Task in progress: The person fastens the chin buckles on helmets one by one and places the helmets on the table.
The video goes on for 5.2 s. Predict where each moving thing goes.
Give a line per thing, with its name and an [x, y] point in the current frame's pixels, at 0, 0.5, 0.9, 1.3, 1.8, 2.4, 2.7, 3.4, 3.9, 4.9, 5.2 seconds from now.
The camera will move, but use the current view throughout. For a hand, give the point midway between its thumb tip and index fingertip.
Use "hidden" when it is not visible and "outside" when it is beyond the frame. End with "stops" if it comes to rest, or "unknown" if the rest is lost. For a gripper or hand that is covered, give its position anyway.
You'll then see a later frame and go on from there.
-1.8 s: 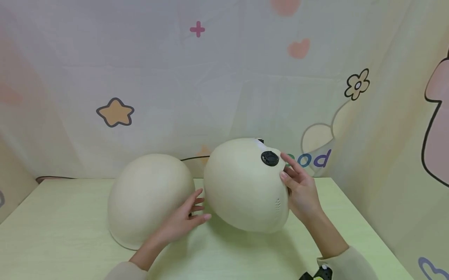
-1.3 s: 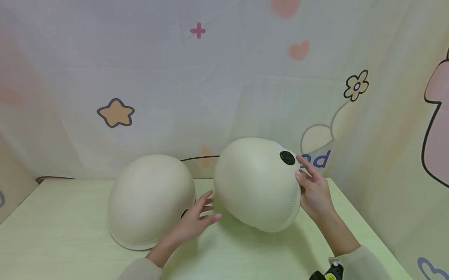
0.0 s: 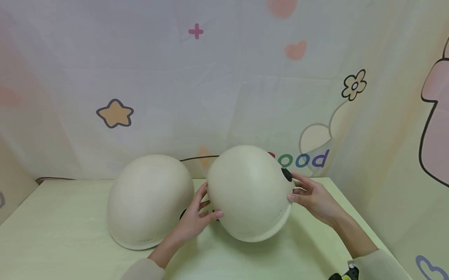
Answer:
cream helmet: [249, 193] [251, 198] stops
left hand: [218, 191] [222, 194] [226, 196] [227, 196] [218, 192] [166, 173] [142, 175] [126, 191] [124, 195] stops
right hand: [285, 181] [286, 193] [283, 203] [284, 203] [287, 189] [266, 174] [247, 179] [211, 200] [198, 209] [197, 211] [198, 205]

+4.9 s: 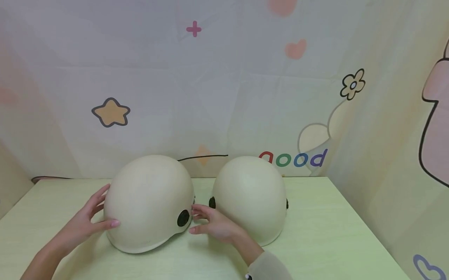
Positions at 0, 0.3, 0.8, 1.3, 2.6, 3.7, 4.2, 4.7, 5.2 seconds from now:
cream helmet: [149, 203] [150, 201] [152, 199] [150, 196] [151, 191] [153, 193] [145, 200] [150, 199] [141, 194]
left hand: [123, 197] [122, 196] [126, 196] [138, 196] [160, 194] [161, 186] [141, 173] [118, 187] [108, 201]
right hand: [195, 212] [196, 205] [198, 194] [193, 193] [187, 180] [193, 180] [198, 182] [203, 184] [204, 192]

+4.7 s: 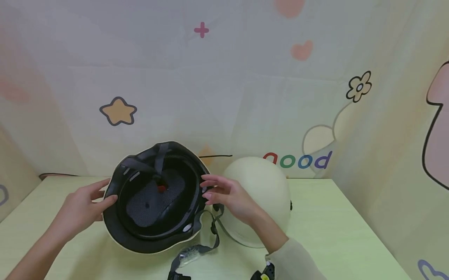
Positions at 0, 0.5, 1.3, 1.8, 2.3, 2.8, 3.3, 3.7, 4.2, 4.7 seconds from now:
cream helmet: [156, 198] [147, 192] [148, 194] [149, 199] [147, 200] [139, 200] [137, 200] [137, 200] [138, 200] [156, 204]
left hand: [125, 185] [114, 199] [114, 196] [114, 193] [114, 191] [107, 188] [104, 187] [104, 188] [105, 189] [121, 195]
right hand: [208, 183] [209, 192] [203, 191] [206, 193] [208, 195] [209, 215] [204, 233] [208, 239] [210, 224] [219, 193]

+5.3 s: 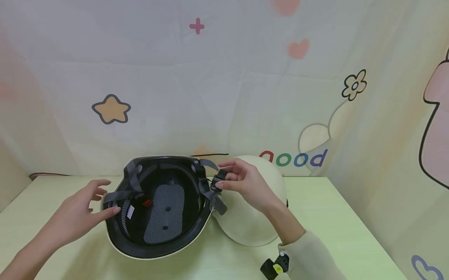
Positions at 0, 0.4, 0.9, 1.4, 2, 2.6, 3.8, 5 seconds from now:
left hand: [126, 193] [145, 195] [146, 193] [148, 191] [149, 194] [148, 191] [152, 187] [163, 192]
right hand: [221, 174] [211, 182] [205, 186] [204, 187] [204, 190] [205, 186] [197, 191] [191, 195]

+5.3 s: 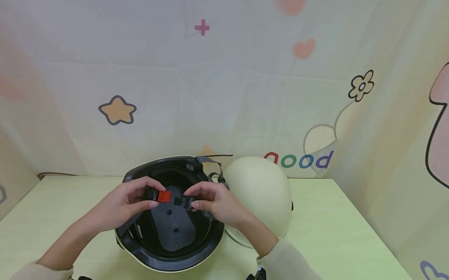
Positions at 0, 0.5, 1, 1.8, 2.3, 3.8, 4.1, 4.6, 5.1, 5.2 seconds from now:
cream helmet: [170, 213] [171, 212] [174, 213] [176, 212] [179, 212] stops

